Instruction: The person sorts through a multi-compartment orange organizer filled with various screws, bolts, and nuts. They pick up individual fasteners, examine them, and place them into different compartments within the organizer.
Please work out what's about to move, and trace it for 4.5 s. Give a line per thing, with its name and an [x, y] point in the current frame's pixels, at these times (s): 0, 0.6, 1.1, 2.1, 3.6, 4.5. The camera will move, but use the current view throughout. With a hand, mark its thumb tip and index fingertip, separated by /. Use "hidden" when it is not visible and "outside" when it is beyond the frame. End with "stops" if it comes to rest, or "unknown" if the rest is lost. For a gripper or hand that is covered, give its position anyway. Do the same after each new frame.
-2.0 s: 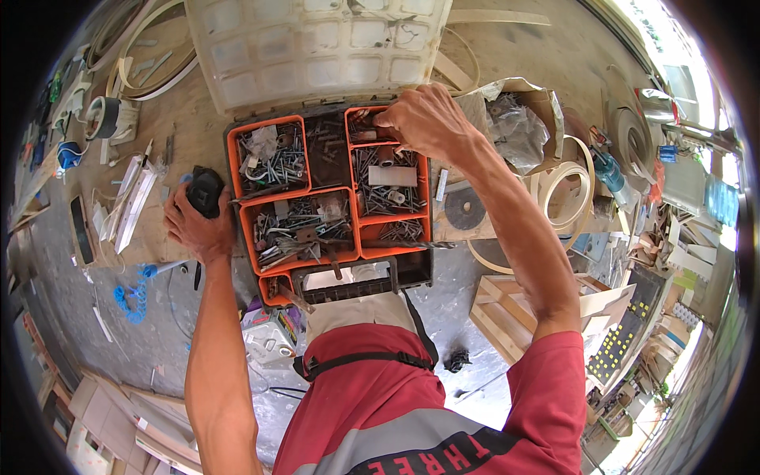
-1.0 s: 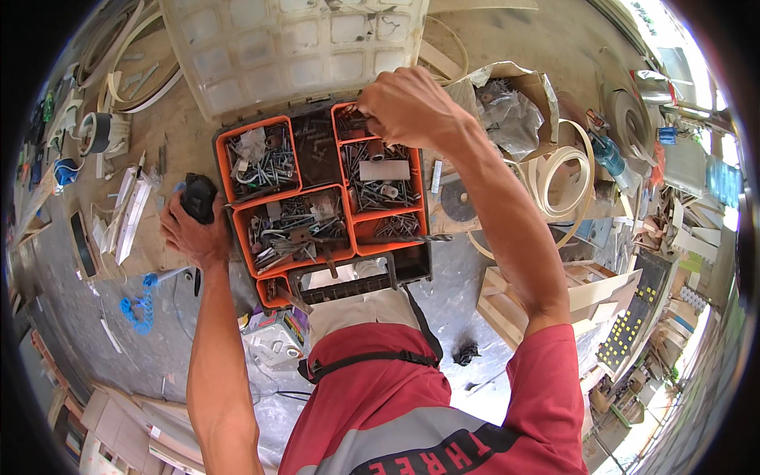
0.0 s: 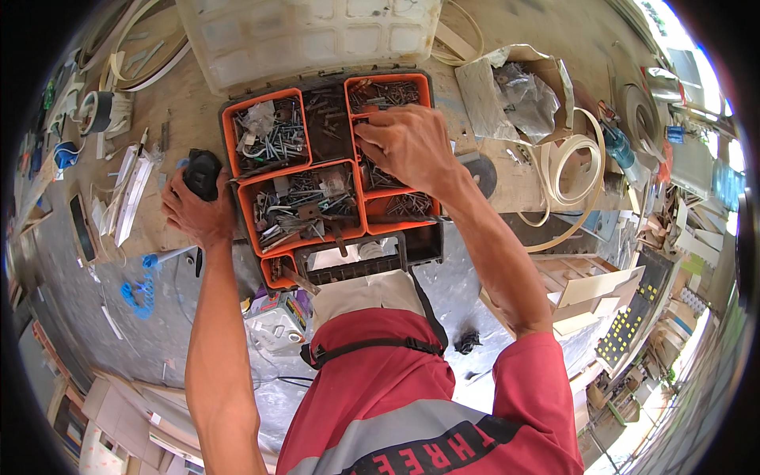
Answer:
wide silver strip of staples: [395, 147] [395, 147] [395, 147] [384, 190] hidden [392, 192]
right hand: [366, 142]/[372, 140] [350, 116]/[357, 100] [432, 163]/[432, 145] [400, 215]/[392, 190] [376, 169]/[387, 141] [402, 205]/[398, 190]

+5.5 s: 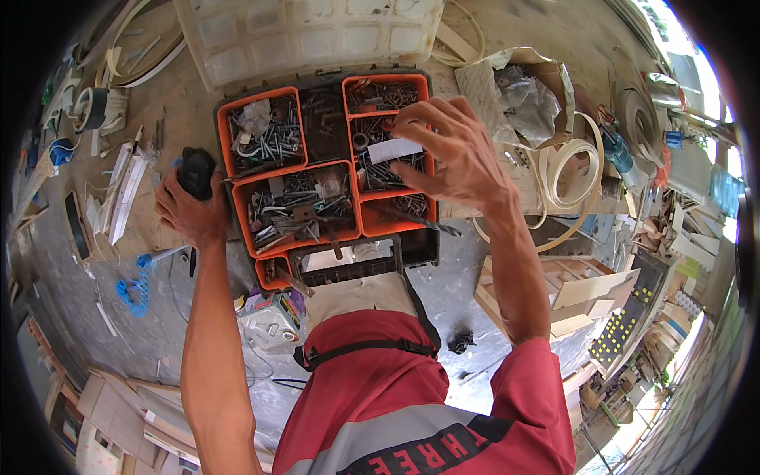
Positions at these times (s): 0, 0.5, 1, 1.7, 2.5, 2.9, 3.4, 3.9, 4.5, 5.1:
wide silver strip of staples: [393, 150] [391, 150] [385, 139] [393, 127] [390, 143] [390, 144] [388, 150] [380, 144] [375, 143] [372, 155]
right hand: [400, 166]/[400, 141] [401, 171]/[393, 139] [400, 159]/[391, 130] [398, 147]/[397, 115] [404, 151]/[402, 117] [412, 154]/[403, 125] [411, 168]/[396, 129] [401, 156]/[377, 120] [409, 151]/[387, 129] [414, 170]/[388, 143]

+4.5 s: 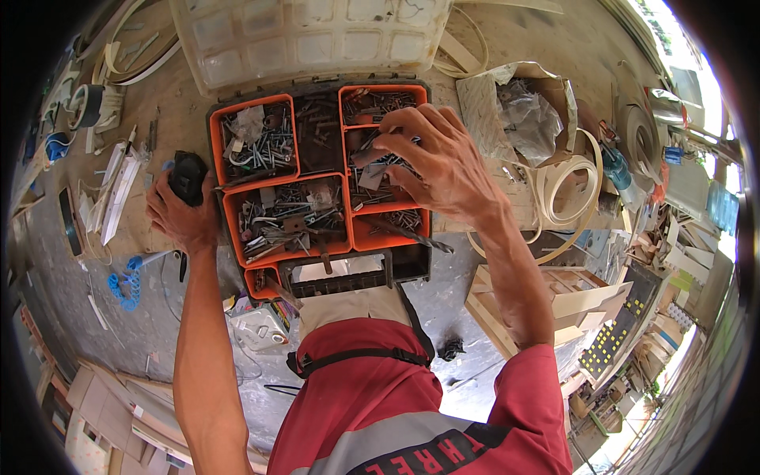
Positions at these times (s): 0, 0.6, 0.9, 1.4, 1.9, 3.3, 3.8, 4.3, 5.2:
wide silver strip of staples: [370, 154] [367, 166] [375, 186] [366, 188] stops
left hand: [208, 175]/[168, 168] [209, 174]/[169, 167] [209, 174]/[169, 168] [209, 175]/[170, 168] [215, 171]/[175, 164] [224, 173]/[181, 166] stops
right hand: [405, 165]/[383, 141] [409, 183]/[384, 156] [402, 220]/[392, 196] [392, 198]/[388, 170] [377, 158]/[361, 137] [257, 165]/[242, 143] [292, 157]/[285, 150] [277, 148]/[270, 144] [278, 135]/[267, 116]

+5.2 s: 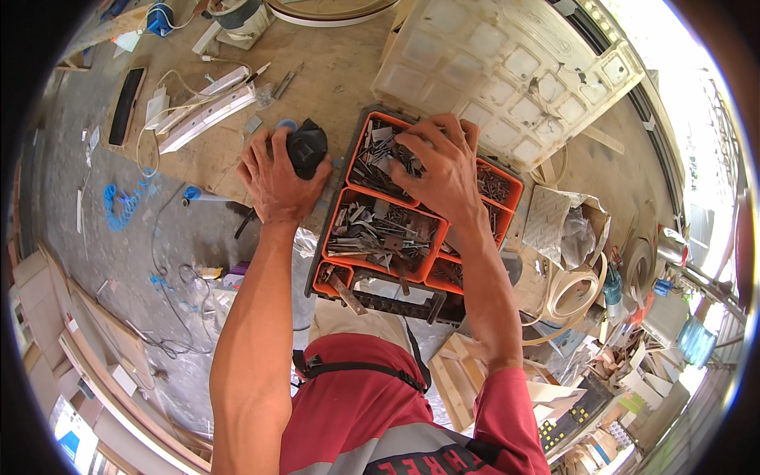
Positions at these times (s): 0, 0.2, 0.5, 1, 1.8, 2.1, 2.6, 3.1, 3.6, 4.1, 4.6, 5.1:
rusty flat metal plate: [389, 248] [389, 248] [389, 248] [389, 248] [389, 248] [389, 248] [389, 248] hidden hidden hidden hidden [404, 226]
right hand: [402, 161]/[404, 141] [408, 160]/[412, 138] [415, 167]/[403, 140] [399, 183]/[393, 162] [406, 169]/[406, 159] [402, 143]/[402, 130] [418, 241]/[424, 217] [392, 264]/[397, 247] [360, 251]/[384, 224] [356, 277]/[375, 241] [369, 277]/[381, 255] [396, 233]/[406, 217]

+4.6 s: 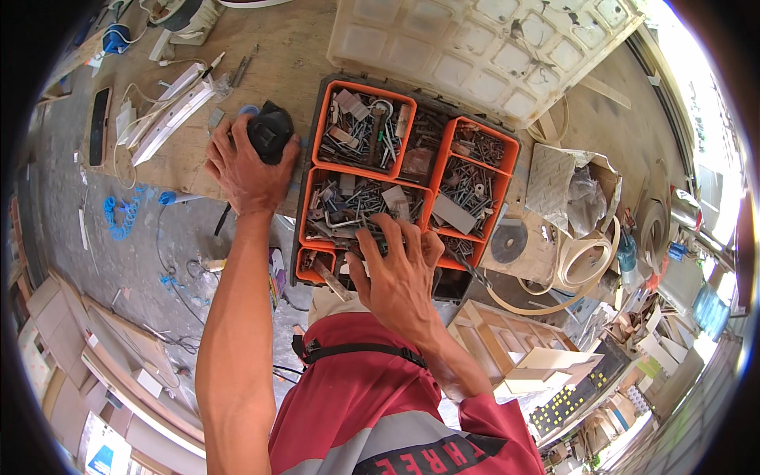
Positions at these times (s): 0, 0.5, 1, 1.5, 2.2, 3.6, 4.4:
rusty flat metal plate: hidden [385, 200] [399, 225] [399, 240] hidden hidden hidden
left hand: [293, 140]/[250, 114] [291, 137]/[248, 112] [293, 134]/[251, 110] [291, 130]/[248, 108] [280, 132]/[241, 111] [439, 180]/[454, 173] [433, 94]/[416, 56]
right hand: [355, 258]/[365, 235] [378, 209]/[386, 190] [404, 241]/[414, 205] [415, 246]/[424, 242] [496, 288]/[500, 278] [477, 293]/[478, 287] [482, 284]/[481, 278]

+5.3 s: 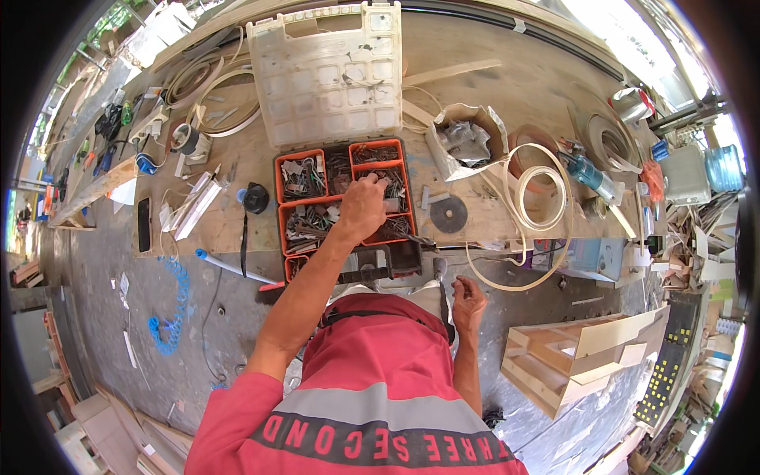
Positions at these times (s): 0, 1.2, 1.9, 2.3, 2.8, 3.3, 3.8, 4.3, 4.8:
translucent organizer lid: [329, 76] [329, 76] [328, 79] [332, 76] [346, 206] [347, 208] stops
wide silver strip of staples: [391, 204] [381, 177] [379, 179] [379, 179] hidden hidden hidden hidden hidden
left hand: [384, 203]/[384, 188] [379, 172]/[381, 165] [266, 75]/[258, 78] [275, 79]/[271, 77] [293, 217]/[284, 199] [312, 235]/[297, 204] [314, 231]/[302, 204] [307, 232]/[296, 206] [313, 227]/[303, 201]
right hand: [458, 283]/[457, 279] [447, 290]/[447, 286] [463, 299]/[463, 295] [482, 286]/[480, 281] [536, 240]/[535, 229] [323, 75]/[318, 73] [316, 79]/[319, 81] [305, 88]/[310, 84] [303, 99]/[298, 89]

